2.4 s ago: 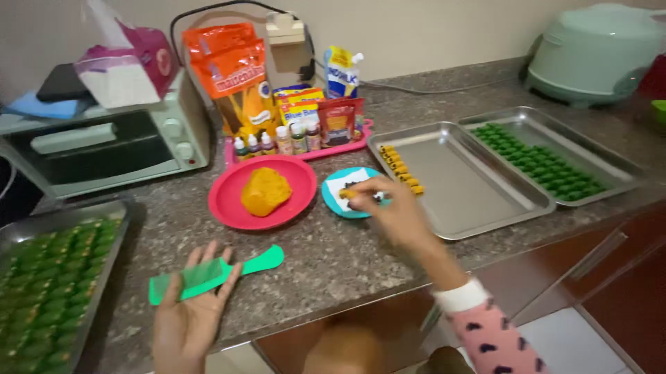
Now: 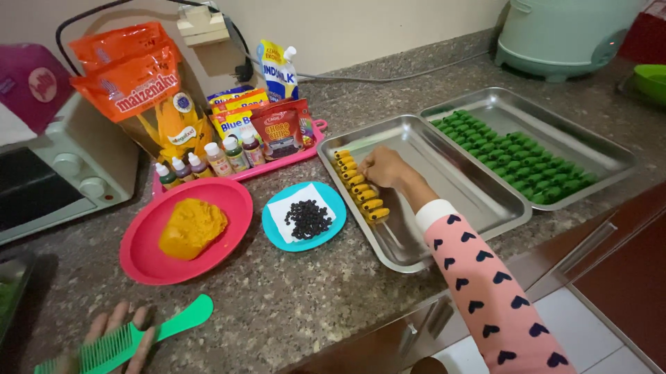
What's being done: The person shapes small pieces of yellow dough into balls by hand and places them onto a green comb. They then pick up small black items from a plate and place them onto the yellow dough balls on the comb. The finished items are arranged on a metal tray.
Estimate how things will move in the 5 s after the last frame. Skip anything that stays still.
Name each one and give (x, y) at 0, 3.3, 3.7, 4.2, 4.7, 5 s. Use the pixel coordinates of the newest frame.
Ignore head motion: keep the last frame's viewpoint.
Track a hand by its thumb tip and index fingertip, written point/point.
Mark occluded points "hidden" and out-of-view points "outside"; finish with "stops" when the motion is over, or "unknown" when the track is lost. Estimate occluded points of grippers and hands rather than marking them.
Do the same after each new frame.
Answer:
green comb: (130, 339) (114, 351) (95, 363) (90, 366) (71, 369) (79, 370)
left hand: (84, 346)/(107, 316) (52, 362)/(93, 322) outside/(73, 331) outside/(67, 330) outside/(48, 333) outside/(59, 335)
right hand: (366, 171)/(360, 176) (379, 159)/(373, 156) (297, 177)/(289, 174) (198, 220)/(182, 202) (195, 223)/(178, 205) (203, 221)/(181, 211)

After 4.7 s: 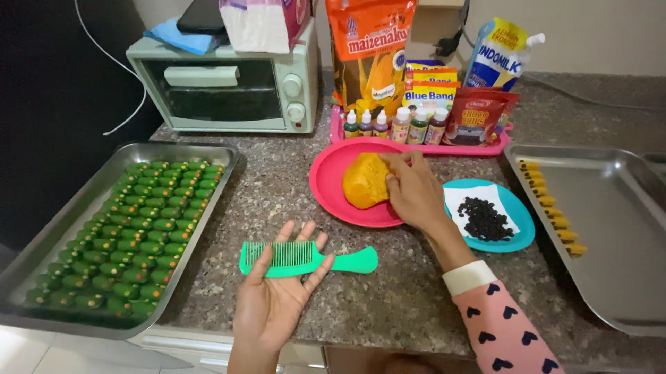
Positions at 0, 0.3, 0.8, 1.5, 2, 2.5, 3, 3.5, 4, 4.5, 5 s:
green comb: (307, 260) (305, 263) (306, 265) (304, 264) (284, 264) (297, 262) (305, 261) (306, 263) (304, 264) (299, 261) (294, 261)
small yellow dough piece: hidden hidden hidden hidden (295, 272) (275, 295) (275, 293) (274, 295) (274, 295) (273, 294) (278, 292)
left hand: (270, 245)/(293, 223) (268, 248)/(291, 227) (268, 251)/(289, 228) (266, 251)/(287, 228) (258, 249)/(286, 227) (259, 250)/(288, 227) (260, 248)/(289, 226) (261, 248)/(291, 227) (258, 250)/(287, 227) (257, 249)/(287, 227) (264, 247)/(288, 231)
right hand: (393, 177)/(382, 155) (402, 179)/(384, 162) (410, 181)/(390, 175) (392, 196)/(393, 187) (317, 279)/(296, 268) (321, 292)/(289, 285) (402, 181)/(377, 157) (397, 185)/(371, 172) (405, 186)/(386, 189) (304, 312)/(262, 296) (290, 275)/(269, 266)

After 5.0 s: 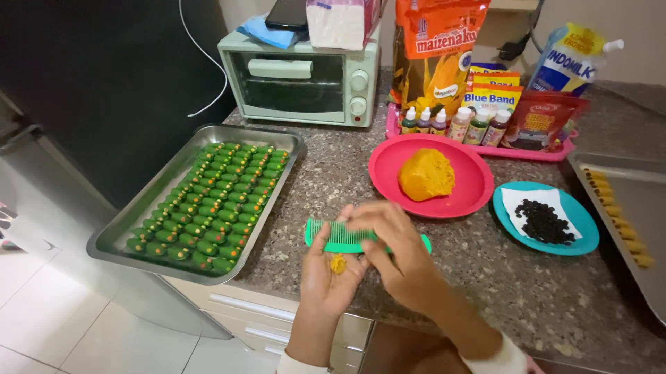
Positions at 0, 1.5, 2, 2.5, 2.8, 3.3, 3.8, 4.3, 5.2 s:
green comb: (354, 239) (393, 243) (399, 246) (351, 242) (400, 244) (400, 243) (404, 242) (399, 242) (351, 242)
small yellow dough piece: (338, 265) hidden (342, 270) (342, 266) (340, 264) (338, 262) (335, 260) (333, 249) (329, 230)
left hand: (329, 223)/(349, 211) (323, 223)/(352, 201) (308, 216)/(338, 195) (313, 220)/(351, 208) (312, 219)/(344, 195) (310, 223)/(336, 201) (313, 221)/(350, 205) (309, 220)/(348, 201) (318, 220)/(343, 203)
right hand: (364, 242)/(345, 233) (313, 214)/(299, 180) (299, 215)/(289, 177) (325, 189)/(325, 161) (317, 211)/(326, 177) (318, 202)/(329, 165) (336, 219)/(338, 189) (319, 205)/(322, 179) (316, 184)/(320, 166)

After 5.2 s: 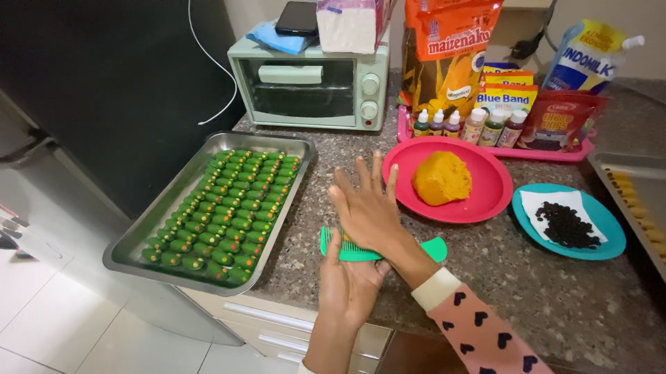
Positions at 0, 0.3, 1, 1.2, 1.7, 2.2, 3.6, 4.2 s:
green comb: (369, 250) (366, 247) (373, 249) (372, 244) (370, 251) (380, 246) (374, 248) (384, 248)
left hand: (336, 228)/(360, 211) (338, 229)/(363, 216) (340, 230)/(365, 213) (339, 229)/(365, 216) (339, 227)/(364, 214) (341, 228)/(367, 211) (341, 229)/(366, 216) (347, 227)/(373, 216)
right hand: (333, 192)/(335, 172) (362, 196)/(352, 175) (363, 248)/(352, 228) (351, 237)/(345, 211) (334, 194)/(331, 175) (416, 196)/(424, 184) (380, 243)/(382, 227) (552, 215)/(545, 209)

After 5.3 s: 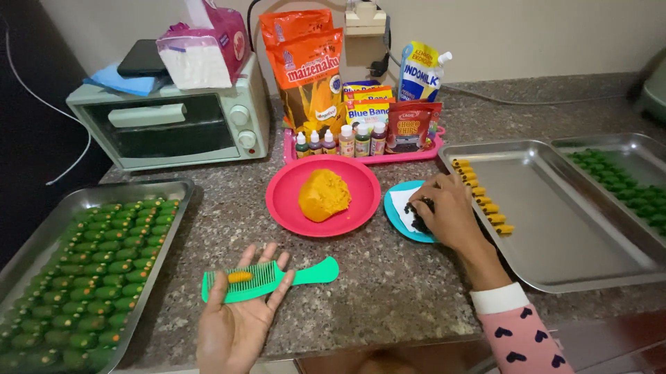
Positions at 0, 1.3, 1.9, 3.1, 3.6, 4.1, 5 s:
green comb: (268, 279) (258, 286) (254, 287) (270, 279) (268, 282) (262, 284) (258, 286)
left hand: (222, 268)/(256, 247) (224, 273)/(243, 261) (226, 275)/(244, 262) (224, 270)/(256, 250) (220, 274)/(253, 252) (225, 274)/(251, 263) (221, 274)/(248, 257)
right hand: (414, 204)/(410, 204) (236, 266)/(236, 266) (231, 273)/(222, 276) (410, 213)/(406, 214) (364, 209)/(365, 208) (229, 285)/(231, 287) (239, 272)/(230, 262)

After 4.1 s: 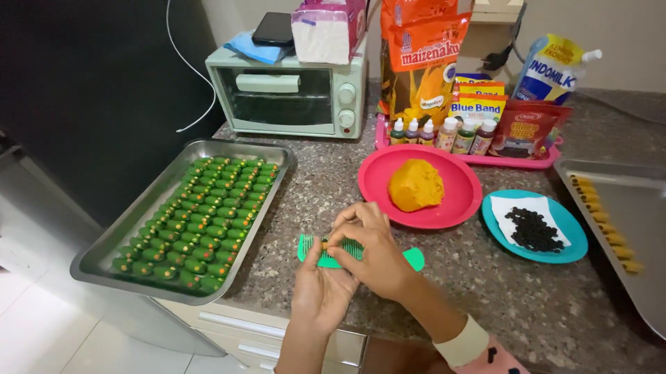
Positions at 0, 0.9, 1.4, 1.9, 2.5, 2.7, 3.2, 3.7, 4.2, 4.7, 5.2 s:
green comb: (349, 255) (345, 255) (347, 255) (359, 254) (350, 250) (352, 250) (364, 254) (360, 255) stops
small yellow dough piece: (326, 245) (330, 246) (332, 246) (541, 231) (643, 275) (641, 274) stops
left hand: (318, 237)/(341, 233) (315, 236)/(341, 227) (316, 234)/(338, 229) (323, 232)/(349, 224) (325, 226)/(339, 225) (325, 221)/(339, 225) (337, 229)/(351, 224) (322, 236)/(350, 226) (317, 232)/(346, 220) stops
right hand: (328, 247)/(330, 250) (338, 238)/(329, 227) (336, 251)/(330, 243) (550, 234)/(539, 223) (653, 281)/(658, 275) (652, 279)/(661, 279) outside (451, 199)/(441, 176) (413, 199)/(412, 180) (413, 205)/(419, 195) (412, 211)/(418, 203)

